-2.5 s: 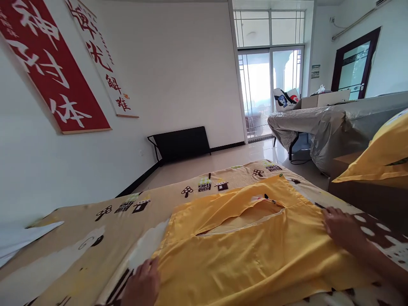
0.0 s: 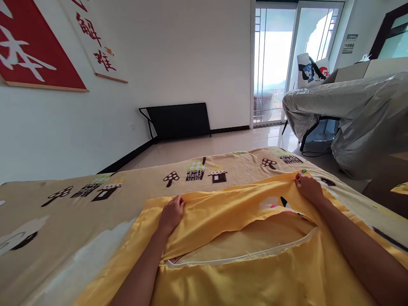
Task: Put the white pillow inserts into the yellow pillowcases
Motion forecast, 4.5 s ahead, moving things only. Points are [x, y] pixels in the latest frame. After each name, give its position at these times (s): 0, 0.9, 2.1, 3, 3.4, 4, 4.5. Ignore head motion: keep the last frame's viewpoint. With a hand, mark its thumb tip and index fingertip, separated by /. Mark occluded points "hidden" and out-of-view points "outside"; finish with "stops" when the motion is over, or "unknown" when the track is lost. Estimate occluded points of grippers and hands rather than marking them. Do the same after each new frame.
yellow pillowcase: [242, 259] [241, 257] [243, 258] [241, 248] stops
left hand: [183, 202]/[184, 203] [206, 191]/[208, 191] [172, 214]/[174, 206] unknown
right hand: [297, 179]/[297, 180] [259, 182]/[256, 183] [302, 197]/[299, 184] outside/[304, 287] [325, 252]/[308, 222] [282, 195]/[282, 184] [276, 250]/[265, 218]

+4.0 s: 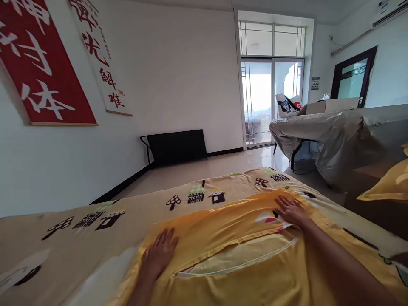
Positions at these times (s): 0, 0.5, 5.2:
left hand: [176, 241]/[175, 230] [217, 264]/[214, 243] unknown
right hand: [276, 209]/[275, 200] [270, 251]/[261, 228] unknown

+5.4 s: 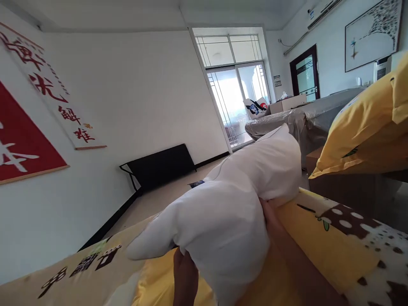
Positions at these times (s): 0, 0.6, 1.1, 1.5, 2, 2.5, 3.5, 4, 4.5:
white pillow insert: [233, 204] [228, 214] [236, 212] [255, 215] [262, 208] [254, 201] [253, 196] [250, 196] [243, 199]
left hand: [196, 238]/[197, 240] [194, 245]/[198, 236] [216, 271]/[221, 252] [234, 280]/[233, 246] [240, 281]/[238, 251] [193, 249]/[197, 244] [191, 265]/[196, 262] [191, 254]/[196, 247] [229, 275]/[228, 231]

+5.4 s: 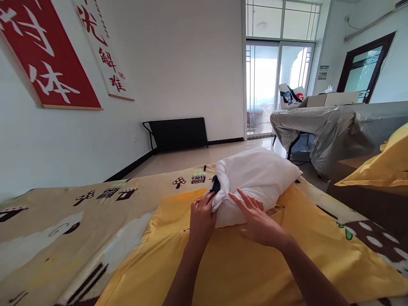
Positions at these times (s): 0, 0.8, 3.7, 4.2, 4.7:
white pillow insert: [255, 183] [259, 188] [274, 210] [292, 223] [316, 219]
left hand: [213, 205]/[218, 195] [235, 217]/[249, 210] [218, 203]/[222, 203] unknown
right hand: [247, 229]/[231, 196] [257, 199]/[245, 177] [261, 207]/[263, 215] [236, 261]/[242, 280] [270, 194]/[266, 196]

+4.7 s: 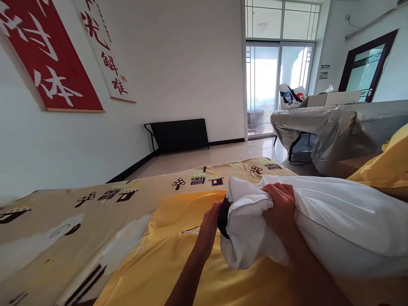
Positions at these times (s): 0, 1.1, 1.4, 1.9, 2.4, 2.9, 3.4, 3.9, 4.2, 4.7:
yellow pillowcase: [229, 276] [229, 276] [229, 276] [229, 276] [229, 276] [229, 276] [229, 276] [229, 276] [233, 265] [238, 262]
white pillow insert: [312, 223] [298, 219] [298, 214] [309, 218] [314, 217] [313, 215] [313, 214] [307, 216] [305, 217] [314, 217]

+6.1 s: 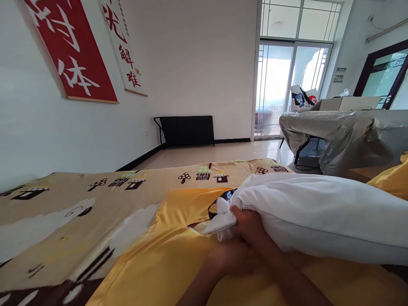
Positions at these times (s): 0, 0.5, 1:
left hand: [253, 271]/[254, 259] [203, 225]/[206, 231] [212, 229]/[213, 218]

